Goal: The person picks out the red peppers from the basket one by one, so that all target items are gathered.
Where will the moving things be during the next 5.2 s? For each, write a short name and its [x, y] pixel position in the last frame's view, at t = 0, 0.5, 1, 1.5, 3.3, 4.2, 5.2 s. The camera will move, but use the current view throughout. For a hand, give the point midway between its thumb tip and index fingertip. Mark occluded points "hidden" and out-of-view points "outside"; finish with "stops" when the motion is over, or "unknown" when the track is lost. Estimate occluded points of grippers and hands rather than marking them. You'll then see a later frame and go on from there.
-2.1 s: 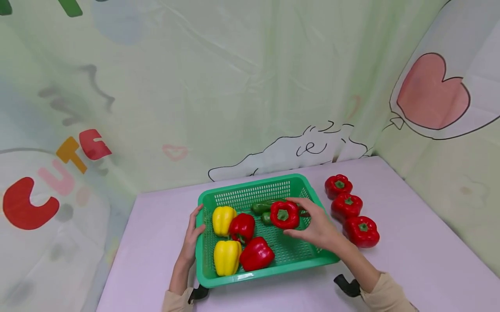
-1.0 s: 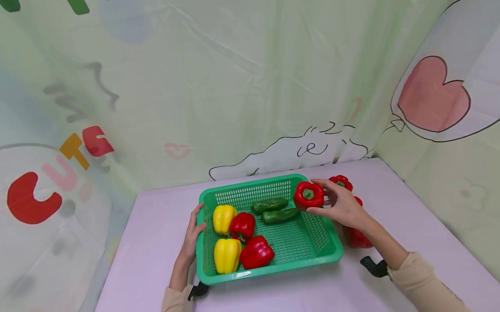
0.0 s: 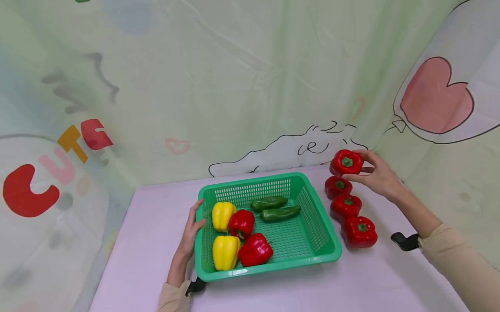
red bell pepper: [346, 164] [365, 168] [366, 178] [363, 182] stops
right hand: [360, 165] [378, 167] [379, 177] [376, 182] [379, 183] [376, 173] [301, 199]

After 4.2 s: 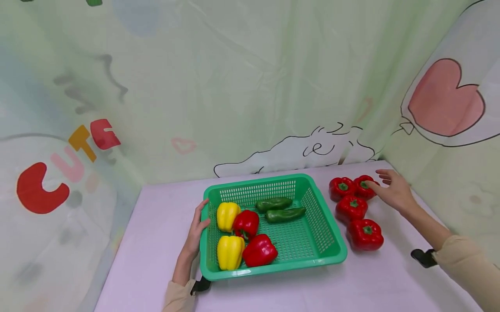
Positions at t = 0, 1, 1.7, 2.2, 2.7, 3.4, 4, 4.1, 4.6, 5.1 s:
red bell pepper: [259, 251] [259, 251] [259, 251] [258, 250] [259, 247] [259, 243] [262, 238] [263, 237] [262, 235] [277, 227]
right hand: [383, 176] [306, 201] [270, 236] [268, 245] [268, 245] [269, 238] [270, 230] [270, 228] [271, 228] [284, 224]

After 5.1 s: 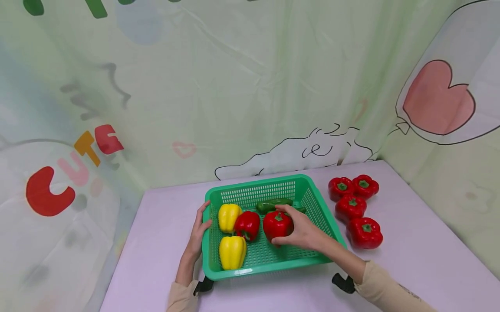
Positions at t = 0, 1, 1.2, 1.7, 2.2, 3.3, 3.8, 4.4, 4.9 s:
red bell pepper: [278, 226] [299, 219] [299, 219] [299, 217] [310, 212] [355, 187] [385, 188] [390, 193] [392, 201]
right hand: [285, 223] [306, 218] [306, 218] [306, 217] [318, 209] [365, 185] [394, 184] [400, 189] [401, 198]

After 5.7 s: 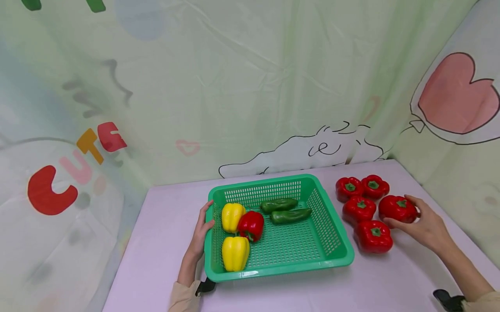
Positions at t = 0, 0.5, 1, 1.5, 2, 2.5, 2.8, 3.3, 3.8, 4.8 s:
right hand: [408, 208] [406, 210] [405, 210] [407, 211] [411, 206] [416, 195] [395, 188] [354, 186] [321, 196] [264, 218]

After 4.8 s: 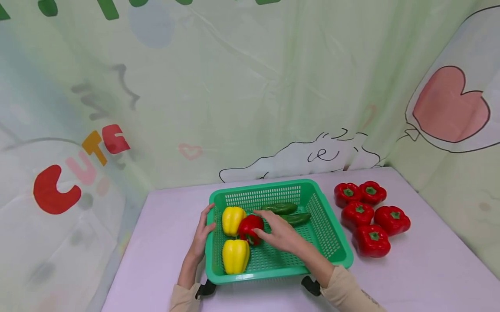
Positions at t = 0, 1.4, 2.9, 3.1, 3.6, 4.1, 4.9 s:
red bell pepper: [251, 230] [255, 231] [261, 235] [262, 235] [268, 232] [271, 231] [280, 225]
right hand: [265, 221] [268, 233] [270, 234] [272, 233] [279, 229] [285, 226] [298, 219]

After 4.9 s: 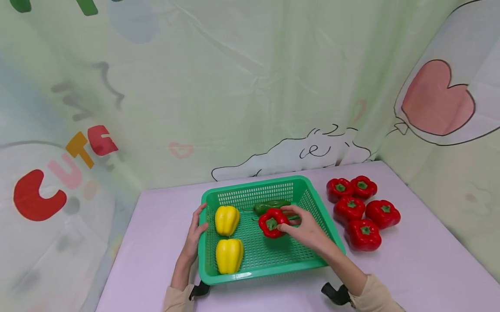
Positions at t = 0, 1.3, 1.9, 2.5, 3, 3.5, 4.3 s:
red bell pepper: [273, 223] [316, 205] [343, 205] [380, 208] [396, 220] [401, 227] [399, 240]
right hand: [291, 217] [337, 198] [367, 199] [403, 204] [420, 217] [426, 223] [426, 235]

